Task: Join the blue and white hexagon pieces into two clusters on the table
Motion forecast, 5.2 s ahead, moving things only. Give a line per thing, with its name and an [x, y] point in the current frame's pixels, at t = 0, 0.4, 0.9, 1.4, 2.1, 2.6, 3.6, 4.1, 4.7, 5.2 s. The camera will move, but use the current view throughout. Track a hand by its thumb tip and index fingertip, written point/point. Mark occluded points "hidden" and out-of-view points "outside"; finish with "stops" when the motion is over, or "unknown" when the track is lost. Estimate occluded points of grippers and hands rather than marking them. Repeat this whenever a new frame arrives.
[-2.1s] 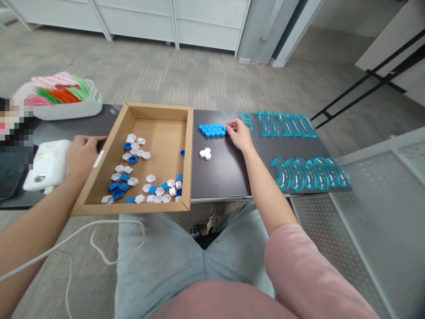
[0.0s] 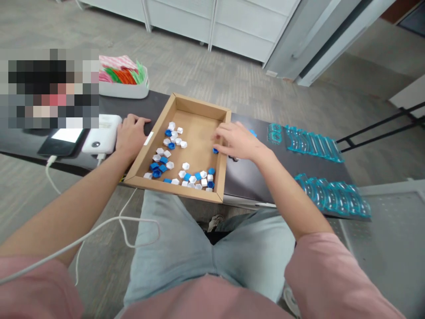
white hexagon piece: [184, 144] [184, 144] [215, 149] [244, 155] stops
white hexagon piece: [180, 130] [180, 130] [180, 130] [180, 130] [180, 130] [180, 130] [202, 118] [252, 154] [248, 155] [247, 154]
right hand: [215, 145]/[213, 143] [187, 149]/[182, 141] [227, 123]/[225, 123] [242, 159]/[246, 157] [241, 160]/[242, 154] [240, 160]/[244, 150] [201, 124]/[202, 118] [247, 157]/[252, 149] [244, 158]/[245, 152] [244, 158]/[244, 149]

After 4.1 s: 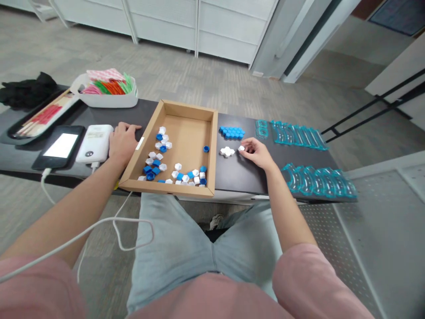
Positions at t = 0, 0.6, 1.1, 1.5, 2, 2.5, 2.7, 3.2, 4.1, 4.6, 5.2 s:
white hexagon piece: [169, 144] [169, 144] [169, 144] [169, 144] [169, 144] [169, 144] [188, 130] [239, 158] [235, 156] [235, 154] hidden
right hand: [236, 152]/[241, 145] [234, 154]/[235, 149] [234, 154]/[234, 145] [234, 155]/[235, 144] [232, 136]/[233, 134] [170, 145]/[161, 141] [182, 134]/[181, 129] [236, 160]/[241, 159] [235, 158]/[234, 157] [237, 158]/[236, 154] [203, 150]/[200, 149]

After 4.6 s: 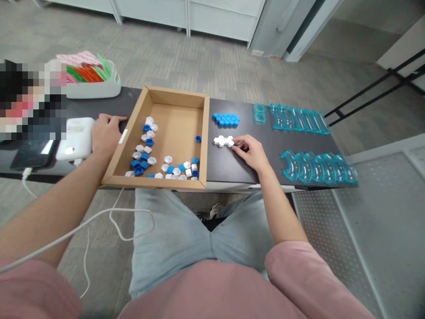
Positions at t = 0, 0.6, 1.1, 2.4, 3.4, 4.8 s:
white hexagon piece: [168, 159] [168, 159] [177, 142] [235, 141] hidden [235, 141]
white hexagon piece: [152, 160] [152, 160] [152, 160] [152, 160] [152, 160] [241, 139]
right hand: [232, 147]/[231, 143] [193, 140]/[190, 139] [179, 147]/[177, 143] [235, 146]/[236, 139] [206, 141]/[205, 138] [238, 144]/[242, 141]

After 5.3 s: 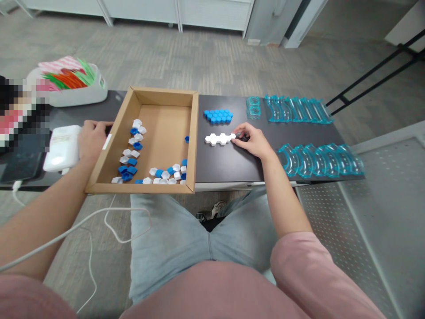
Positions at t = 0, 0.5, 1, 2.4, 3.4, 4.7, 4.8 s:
white hexagon piece: [135, 153] [135, 153] [135, 153] [242, 143] [232, 143] hidden hidden
right hand: [232, 142]/[234, 134] [239, 131]/[243, 125] [151, 153]/[145, 151] [241, 140]/[239, 141] [234, 145]/[233, 145] [218, 144]/[216, 142] [188, 161]/[186, 160]

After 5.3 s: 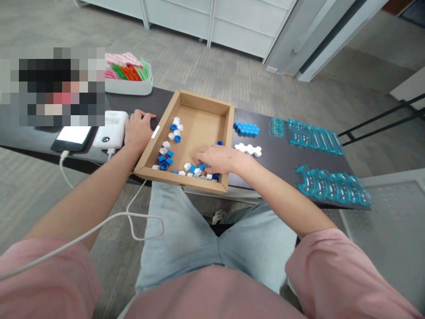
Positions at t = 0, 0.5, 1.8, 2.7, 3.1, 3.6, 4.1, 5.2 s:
white hexagon piece: [207, 166] [270, 131] [261, 152] stops
blue hexagon piece: [220, 144] hidden hidden hidden [210, 139] [265, 127] [258, 135] [258, 134]
left hand: [158, 122]/[153, 117] [154, 124]/[152, 117] [147, 123]/[145, 116] [154, 125]/[152, 117] [156, 125]/[152, 117] [152, 127]/[150, 117] [149, 125]/[148, 116] [146, 123]/[145, 117]
right hand: [207, 168]/[199, 169] [263, 135]/[267, 130] [259, 157]/[263, 151] [212, 144]/[210, 143] [210, 141]/[207, 142] [262, 127]/[266, 126] [255, 139]/[259, 136] [254, 138]/[259, 129]

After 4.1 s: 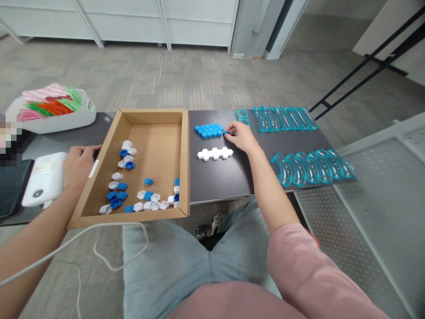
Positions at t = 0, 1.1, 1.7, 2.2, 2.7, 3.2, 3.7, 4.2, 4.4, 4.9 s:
right hand: [224, 137]/[227, 133] [223, 136]/[225, 126] [223, 136]/[225, 125] [222, 136]/[225, 126] [222, 136]/[225, 125] [224, 137]/[222, 125] [220, 137]/[220, 126] [219, 137]/[221, 125] [220, 136]/[222, 123] [228, 126]/[227, 120]

